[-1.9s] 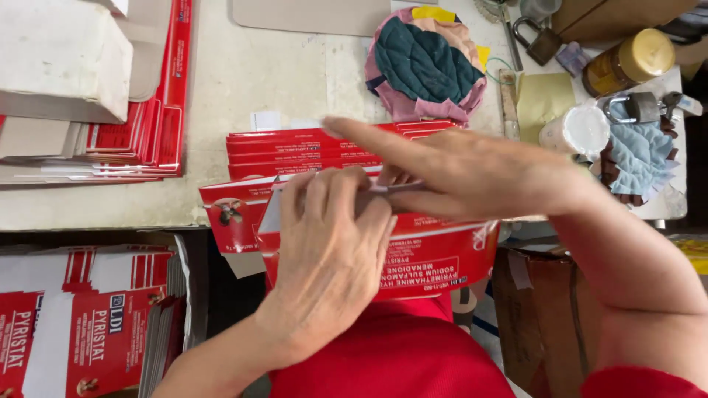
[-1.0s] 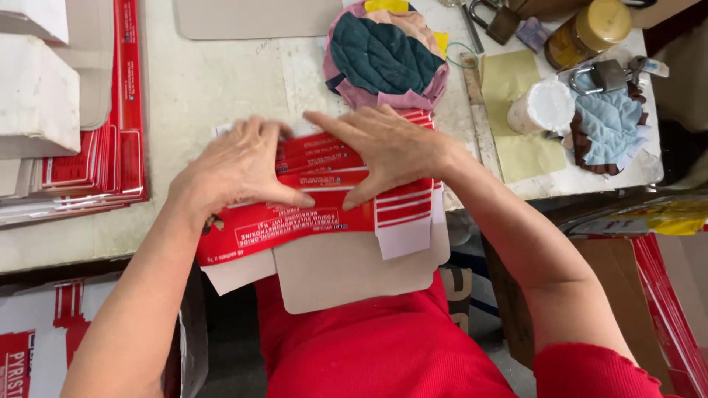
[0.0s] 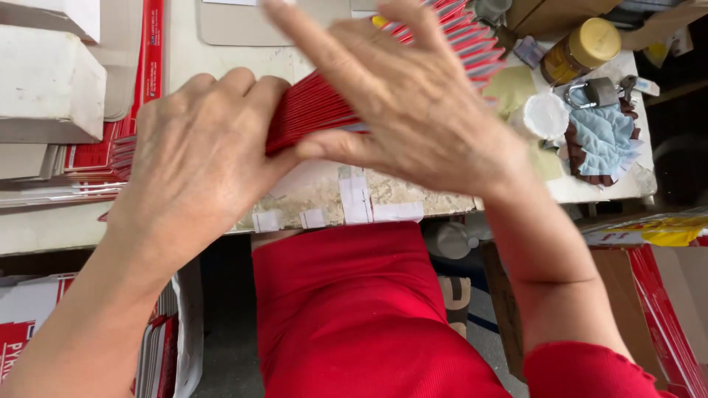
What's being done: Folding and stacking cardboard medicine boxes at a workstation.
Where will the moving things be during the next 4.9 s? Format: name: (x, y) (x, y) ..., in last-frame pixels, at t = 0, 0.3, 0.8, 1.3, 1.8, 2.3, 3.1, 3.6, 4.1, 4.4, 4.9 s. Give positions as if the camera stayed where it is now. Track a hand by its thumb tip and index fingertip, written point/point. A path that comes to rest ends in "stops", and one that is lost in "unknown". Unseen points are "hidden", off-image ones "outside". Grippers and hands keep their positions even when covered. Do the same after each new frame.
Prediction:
stack of folded red cartons: (315, 111) (337, 140) (289, 131) (250, 155) (266, 144) (259, 146) (278, 145) (267, 169) (258, 141) stops
left hand: (313, 156)/(273, 79) (325, 180)/(280, 166) (237, 185)/(201, 127) (152, 265)/(64, 124) (180, 246)/outside (166, 211)/(63, 159) (170, 251)/(17, 139) (218, 227)/(158, 195) (234, 263)/(68, 231) (219, 262)/(71, 242) (199, 264)/(85, 264)
right hand: (311, 170)/outside (279, 160)/(253, 71) (363, 151)/(332, 5) (383, 175)/(346, 26) (397, 157)/outside (393, 159)/(473, 8) (435, 200)/(492, 17) (372, 222)/(313, 40) (319, 170)/(249, 28) (314, 168)/(238, 8) (310, 166)/(237, 2)

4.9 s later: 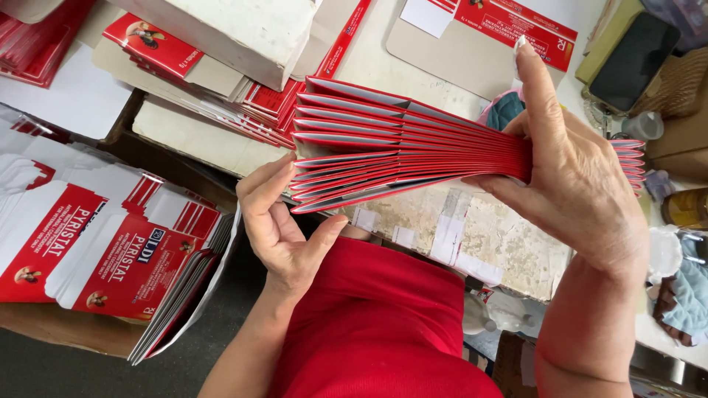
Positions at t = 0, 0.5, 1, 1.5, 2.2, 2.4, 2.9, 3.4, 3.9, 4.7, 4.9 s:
stack of folded red cartons: (442, 146) (523, 66) (269, 69) (193, 16) (206, 22) (215, 26) (177, 25) (251, 32) (235, 36) (251, 42) (250, 39)
white block with red edge: hidden hidden hidden hidden outside (461, 5) outside outside outside (439, 23) (439, 12)
worn white block: (232, 31) (232, 31) (232, 31) (232, 31) (232, 31) (232, 31) (289, 10) outside outside outside outside
left hand: (347, 216)/(287, 170) (338, 210)/(238, 156) (268, 130)/(278, 97) (114, 20)/outside (142, 21)/(177, 4) (146, 25)/(179, 9) (107, 47)/(137, 16) (159, 45)/(177, 34) (130, 27)/(136, 17) (202, 80)/(212, 74) (200, 80)/(212, 77)
right hand: (470, 185)/(534, 48) (545, 120)/(651, 29) outside outside (462, 27)/outside (398, 42)/outside outside outside outside (426, 49)/outside (438, 22)/outside

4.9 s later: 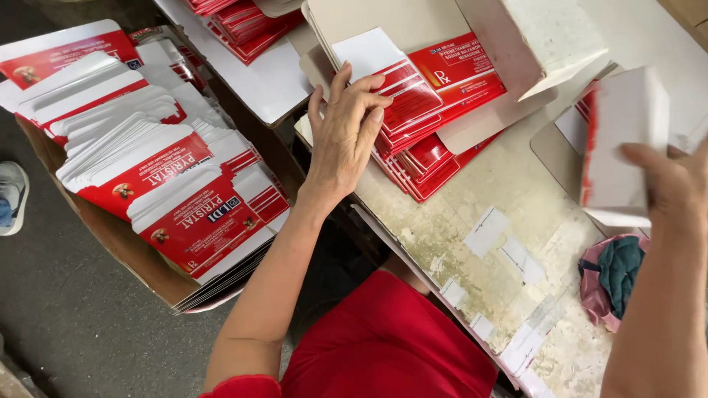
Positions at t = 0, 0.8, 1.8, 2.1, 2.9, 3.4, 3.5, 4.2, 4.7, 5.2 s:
stack of folded red cartons: (426, 83) (408, 110) stops
white block with red edge: (625, 144) (424, 87) (461, 93) (457, 83) (467, 79) (467, 79) (467, 79) (467, 79) (467, 79) hidden
bunch of flat carton blanks: hidden hidden (165, 166) (144, 171) (179, 227) hidden hidden hidden (648, 151) (617, 164)
left hand: (379, 113)/(387, 112) (372, 123)/(324, 83) (133, 183)/(96, 139) (131, 192)/(105, 156) (181, 225)/(169, 221) unknown
right hand: (620, 153)/(686, 121) (409, 76)/(446, 3) (451, 155)/(505, 107) (455, 116)/(484, 74) (454, 139)/(513, 91) (566, 219)/(656, 188) (597, 231)/(684, 202) (613, 364)/(686, 365) (609, 348)/(698, 352) (606, 338)/(694, 343)

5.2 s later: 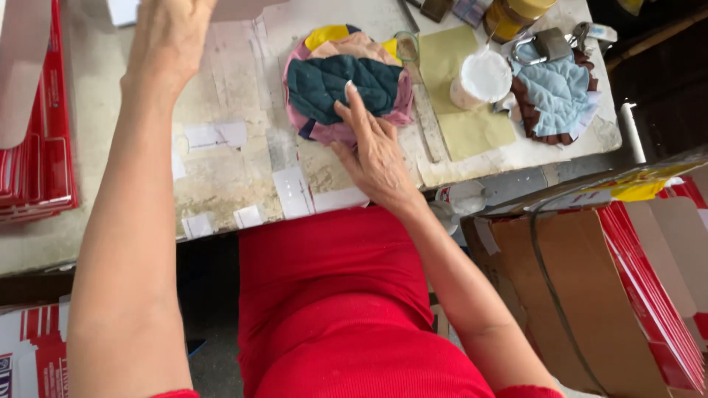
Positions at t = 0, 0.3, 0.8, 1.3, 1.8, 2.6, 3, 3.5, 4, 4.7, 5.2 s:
bunch of flat carton blanks: outside (206, 22) (206, 22) (206, 22) (206, 22) (206, 22) (206, 22) hidden hidden hidden hidden
red medicine carton: hidden (246, 105) (302, 188) (274, 188) (303, 171) (291, 189) (300, 197) (304, 182) (296, 181) (261, 187) (260, 196)
left hand: outside/(200, 0) (237, 204)/(242, 167) (228, 155)/(203, 128) (165, 136)/(202, 125) (176, 148)/(218, 139) (211, 200)/(142, 147) (216, 201)/(193, 168) (251, 195)/(210, 160) (249, 198)/(201, 159) (250, 193)/(191, 166) (244, 112)/(247, 71)
right hand: (335, 148)/(354, 87) (397, 72)/(403, 19) (411, 112)/(458, 43) (357, 108)/(381, 65) (398, 93)/(428, 48) (378, 159)/(414, 81) (530, 105)/(499, 87) (420, 105)/(409, 94) (415, 115)/(399, 106) (284, 137)/(235, 128) (324, 151)/(380, 45)

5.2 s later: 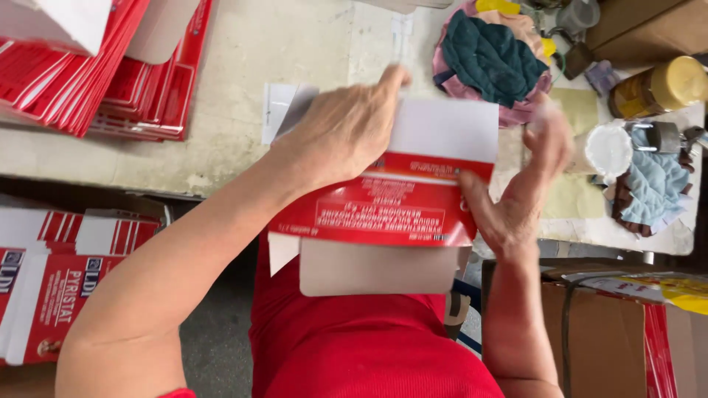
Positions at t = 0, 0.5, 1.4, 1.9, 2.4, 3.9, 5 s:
red medicine carton: (382, 199) (414, 208) (376, 166) (361, 163) (359, 163) (368, 273) (368, 273)
red medicine carton: hidden hidden hidden hidden hidden (421, 181) (368, 185)
left hand: (377, 112)/(392, 75) (418, 218)/(399, 222) (345, 114)/(339, 106) (361, 155)/(348, 103) (364, 154)/(348, 103) (288, 113)/(298, 112) (308, 127)/(291, 68)
right hand: (455, 176)/(563, 102) (419, 123)/(426, 40) (441, 114)/(464, 67) (445, 54)/outside unknown

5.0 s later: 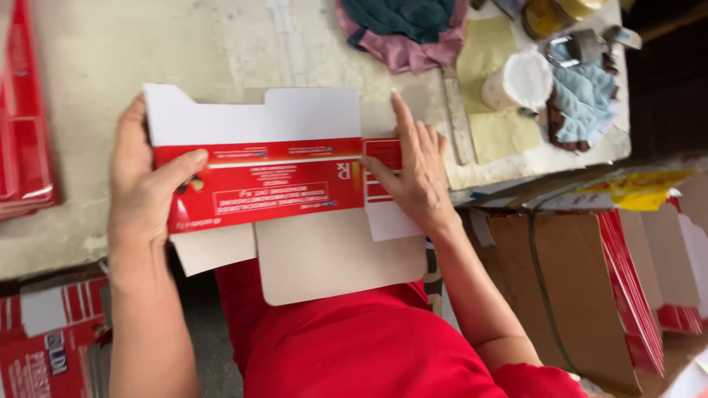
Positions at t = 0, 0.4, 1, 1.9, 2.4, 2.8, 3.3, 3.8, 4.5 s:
red medicine carton: (293, 193) (317, 179) (303, 184) (297, 185) (297, 186) (286, 191) (308, 215) (344, 210) (316, 221)
left hand: (202, 154)/(158, 92) (276, 193)/(204, 122) (261, 210)/(191, 142) (263, 203)/(181, 165) (252, 202)/(184, 191) (246, 196)/(218, 140) (268, 114)/(275, 107) (347, 203)/(320, 212) (288, 179)/(273, 180)
right hand: (363, 164)/(405, 95) (376, 163)/(436, 79) (364, 154)/(438, 73) (430, 100)/(404, 92) (223, 155)/(160, 143) (333, 145)/(349, 78) (343, 205)/(356, 88) (326, 134)/(280, 32) (395, 116)/(422, 49)

